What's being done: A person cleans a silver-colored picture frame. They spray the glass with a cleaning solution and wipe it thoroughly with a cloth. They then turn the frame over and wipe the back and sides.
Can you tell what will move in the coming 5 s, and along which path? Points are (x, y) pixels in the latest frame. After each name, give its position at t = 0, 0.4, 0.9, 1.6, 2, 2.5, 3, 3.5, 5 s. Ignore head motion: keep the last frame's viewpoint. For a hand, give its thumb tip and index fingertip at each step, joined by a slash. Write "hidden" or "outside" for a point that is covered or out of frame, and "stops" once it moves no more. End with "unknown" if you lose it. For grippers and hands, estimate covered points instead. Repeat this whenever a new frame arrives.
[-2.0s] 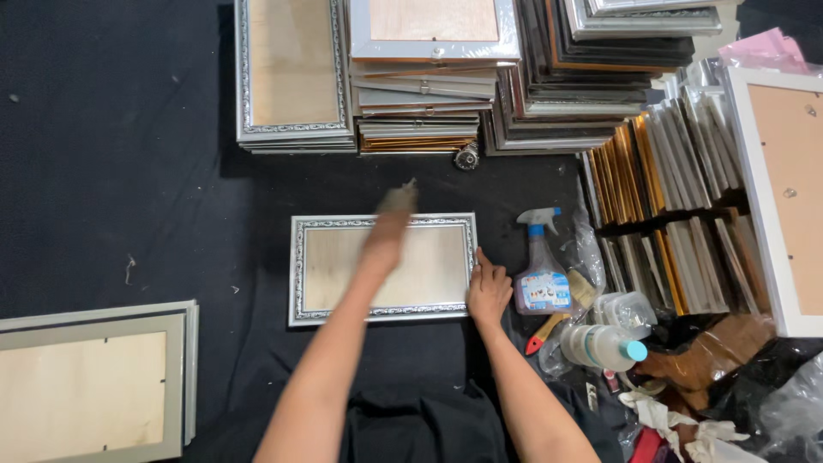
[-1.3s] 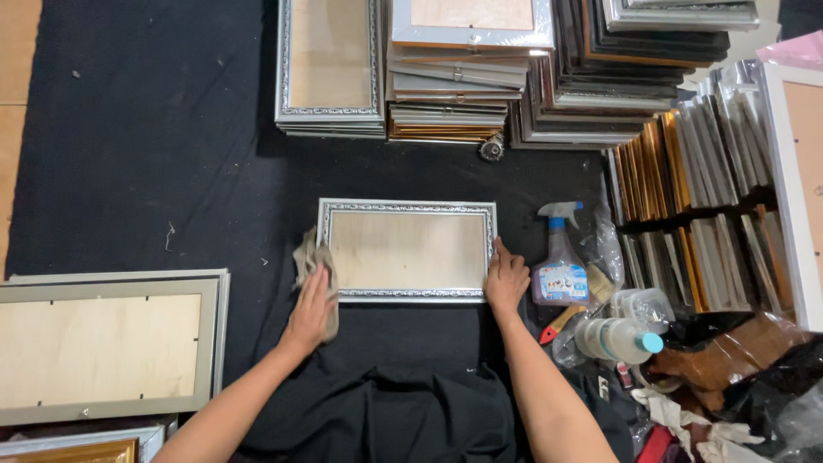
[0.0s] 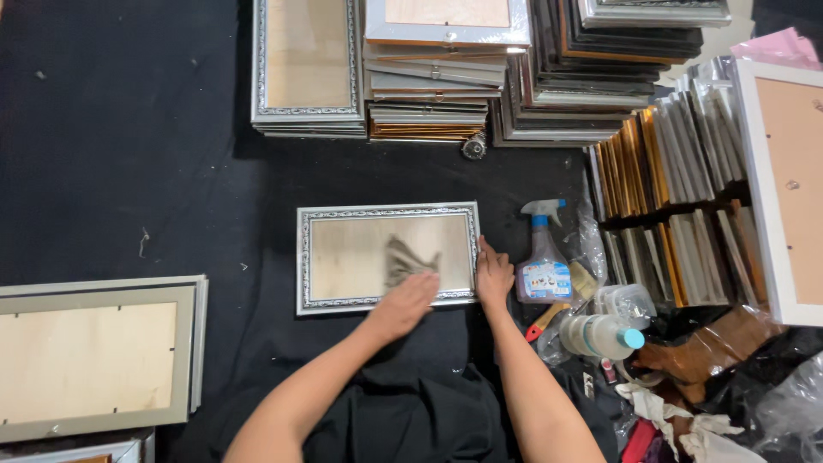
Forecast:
gray-brown wiping cloth: (408, 264) (467, 267) (307, 260) (445, 234) (452, 201) (461, 226) (322, 204) (437, 206) (408, 219)
left hand: (435, 308)/(440, 286) (466, 312)/(481, 299) (335, 308)/(343, 288) (474, 260)/(479, 242) (473, 227)/(477, 205) (481, 251)/(488, 233) (339, 211)/(340, 198) (462, 218)/(462, 205) (410, 250)/(423, 231)
right hand: (483, 253)/(481, 241) (497, 241)/(471, 242) (474, 257)/(474, 245) (479, 261)/(481, 248) (482, 250)/(480, 244) (479, 270)/(481, 270) stops

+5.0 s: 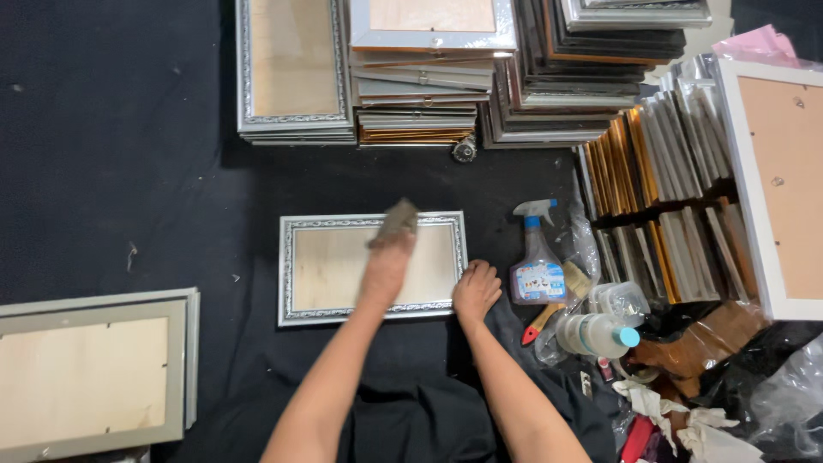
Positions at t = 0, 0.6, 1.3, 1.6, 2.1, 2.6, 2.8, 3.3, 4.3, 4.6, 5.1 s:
gray-brown wiping cloth: (396, 223) (271, 243) (438, 236) (443, 241) (274, 261) (442, 263) (435, 278) (289, 288) (446, 261) (449, 219) (385, 216)
left hand: (399, 253)/(411, 234) (293, 266)/(278, 249) (465, 264)/(463, 244) (445, 270)/(453, 254) (293, 288)/(287, 267) (445, 294)/(454, 270) (447, 316)/(454, 295) (287, 321)/(305, 298) (460, 299)/(469, 284) (465, 238)/(469, 220) (393, 233)/(398, 211)
right hand: (471, 267)/(473, 266) (466, 271)/(463, 259) (473, 282)/(462, 266) (468, 278)/(465, 265) (467, 272)/(467, 262) (465, 277)/(464, 264) (465, 273)/(462, 262) (465, 270)/(464, 258) (473, 282)/(467, 270) (466, 277)/(465, 268) (466, 265)/(466, 245)

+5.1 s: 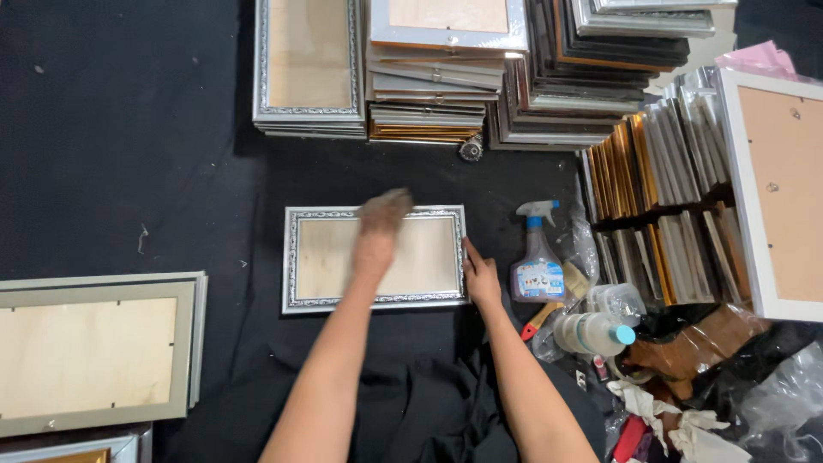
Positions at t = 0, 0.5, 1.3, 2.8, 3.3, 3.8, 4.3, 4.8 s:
gray-brown wiping cloth: (388, 207) (290, 216) (369, 263) (294, 205) (282, 264) (435, 268) (320, 288) (287, 229)
left hand: (395, 224)/(401, 203) (306, 242)/(295, 218) (398, 290)/(390, 272) (316, 205)/(305, 187) (307, 284)/(290, 264) (451, 294)/(458, 275) (311, 313)/(327, 299) (306, 245)/(295, 226)

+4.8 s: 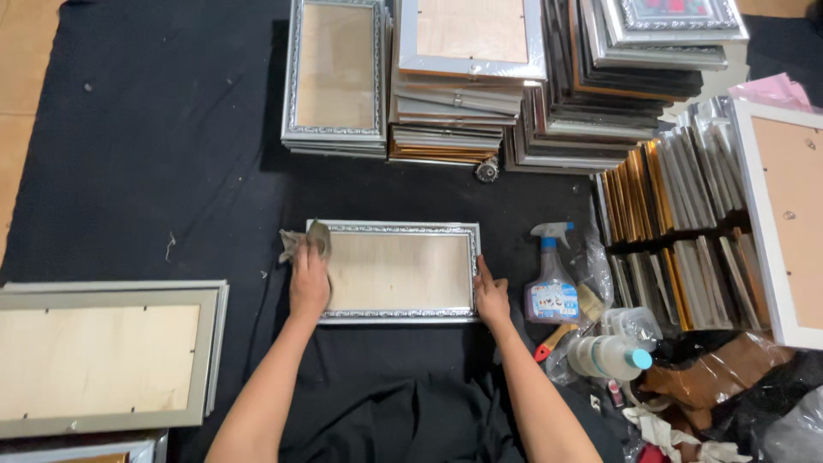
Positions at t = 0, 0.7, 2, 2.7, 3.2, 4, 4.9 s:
gray-brown wiping cloth: (306, 242) (439, 212) (465, 218) (443, 297) (280, 259) (309, 211) (407, 224)
left hand: (324, 258)/(314, 239) (458, 242)/(467, 222) (480, 249)/(492, 235) (428, 328)/(441, 318) (293, 282)/(286, 262) (332, 224)/(321, 203) (433, 244)/(435, 223)

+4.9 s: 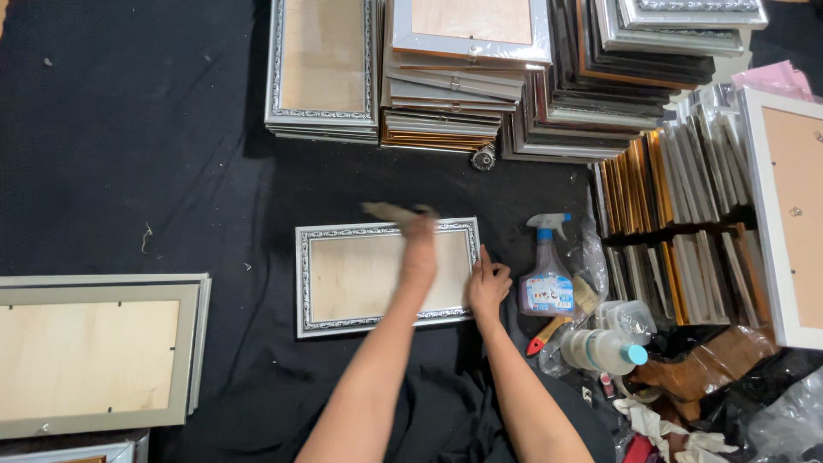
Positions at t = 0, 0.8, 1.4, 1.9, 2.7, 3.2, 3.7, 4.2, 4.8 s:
ornate silver picture frame: (390, 275) (383, 278) (385, 270) (386, 267) (382, 280) (388, 275) (390, 270) (392, 261) (379, 263)
gray-brown wiping cloth: (400, 215) (411, 208) (358, 285) (292, 262) (275, 257) (296, 252) (297, 245) (310, 227) (336, 202)
left hand: (427, 235)/(429, 214) (435, 221)/(437, 204) (350, 314)/(363, 303) (308, 283)/(295, 263) (310, 267)/(292, 245) (289, 227)/(275, 227) (291, 216)/(275, 217) (298, 200)/(292, 200) (359, 211)/(357, 211)
right hand: (479, 263)/(482, 247) (479, 263)/(479, 250) (481, 261)/(482, 250) (474, 263)/(477, 250) (471, 270)/(475, 256) (476, 256)/(479, 250) (494, 244)/(486, 236) (505, 232)/(493, 229) (515, 226)/(485, 219)

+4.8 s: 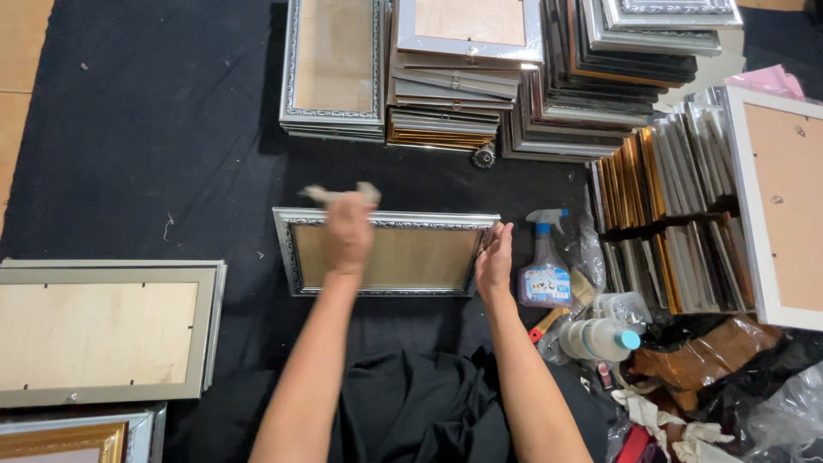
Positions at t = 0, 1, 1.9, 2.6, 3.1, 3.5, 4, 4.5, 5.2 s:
ornate silver picture frame: (385, 255) (379, 257) (387, 248) (388, 248) (390, 249) (366, 216) (380, 247) (391, 251) (394, 250)
gray-brown wiping cloth: (345, 195) (485, 194) (362, 185) (375, 193) (308, 242) (319, 194) (385, 209) (493, 164) (400, 208)
left hand: (367, 204)/(365, 204) (515, 205)/(503, 214) (394, 197)/(389, 205) (398, 193)/(391, 197) (275, 228)/(284, 229) (290, 126)/(293, 144) (420, 149)/(394, 161) (501, 162)/(479, 165) (430, 151)/(420, 159)
right hand: (514, 220)/(486, 214) (517, 223)/(488, 221) (516, 226)/(490, 218) (516, 227)/(495, 220) (515, 225)/(498, 224) (492, 228)/(472, 236) (456, 204)/(430, 206) (482, 198)/(462, 194) (475, 196)/(459, 187)

